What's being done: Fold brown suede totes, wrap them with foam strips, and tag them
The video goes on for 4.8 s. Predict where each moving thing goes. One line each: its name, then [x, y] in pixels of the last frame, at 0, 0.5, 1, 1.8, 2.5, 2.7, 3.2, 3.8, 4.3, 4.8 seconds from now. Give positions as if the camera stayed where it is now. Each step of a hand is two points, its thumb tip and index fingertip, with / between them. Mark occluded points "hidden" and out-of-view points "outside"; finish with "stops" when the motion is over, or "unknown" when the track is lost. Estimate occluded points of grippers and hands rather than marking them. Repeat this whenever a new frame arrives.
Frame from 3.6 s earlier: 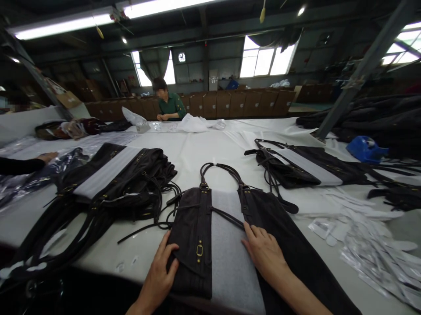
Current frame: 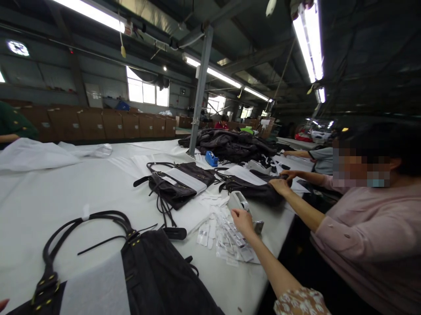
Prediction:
dark brown tote with foam strip: [115, 287] [115, 287] [115, 287] [115, 287] outside [97, 314] outside outside stops
white barcode hang tag: hidden hidden [194, 221] outside outside outside outside outside outside outside
right hand: [232, 210]/[229, 214] [222, 195]/[223, 201] [182, 197]/[184, 202] [17, 310]/[31, 309] [35, 289]/[41, 294] [37, 289]/[40, 296] [25, 289]/[27, 298] outside/[4, 293] [8, 288]/[15, 294] [19, 281]/[25, 287]

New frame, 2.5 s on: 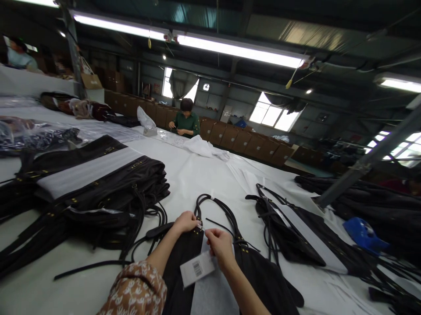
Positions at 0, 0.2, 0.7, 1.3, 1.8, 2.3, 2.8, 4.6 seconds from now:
dark brown tote with foam strip: [214, 289] [214, 283] [211, 272] [204, 259] stops
white barcode hang tag: [198, 269] [197, 268] [191, 261] [191, 242] [191, 242] [192, 239] [191, 239] [189, 213]
left hand: [199, 223]/[195, 225] [200, 219]/[196, 224] [191, 224]/[195, 225] [193, 211]/[194, 213] [195, 215]/[195, 218] [197, 216]/[195, 220] [191, 204]/[191, 212] [188, 207]/[180, 197]
right hand: [206, 230]/[205, 235] [204, 230]/[202, 235] [197, 223]/[193, 228] [194, 214]/[192, 216] [195, 217]/[193, 221] [198, 217]/[195, 221] [205, 250]/[189, 233] [193, 212]/[191, 214]

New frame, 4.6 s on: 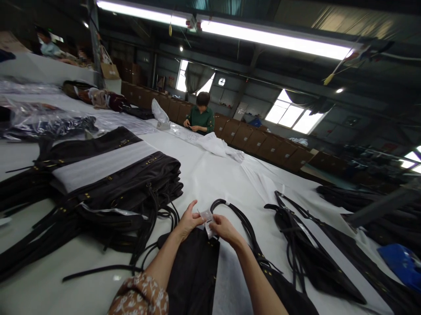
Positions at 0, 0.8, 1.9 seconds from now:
white barcode hang tag: [208, 223] [197, 229] hidden
left hand: [207, 217]/[197, 202] [192, 218]/[197, 208] [192, 212]/[190, 202]
right hand: [212, 223]/[209, 225] [223, 225]/[218, 222] [294, 277]/[286, 260]

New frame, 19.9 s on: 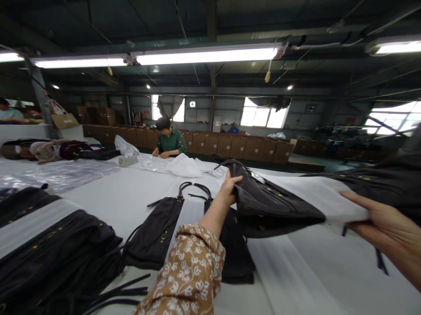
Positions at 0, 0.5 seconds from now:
dark brown tote with foam strip: [316, 199] [241, 168]
left hand: [242, 176]/[235, 165] [196, 148]/[193, 137]

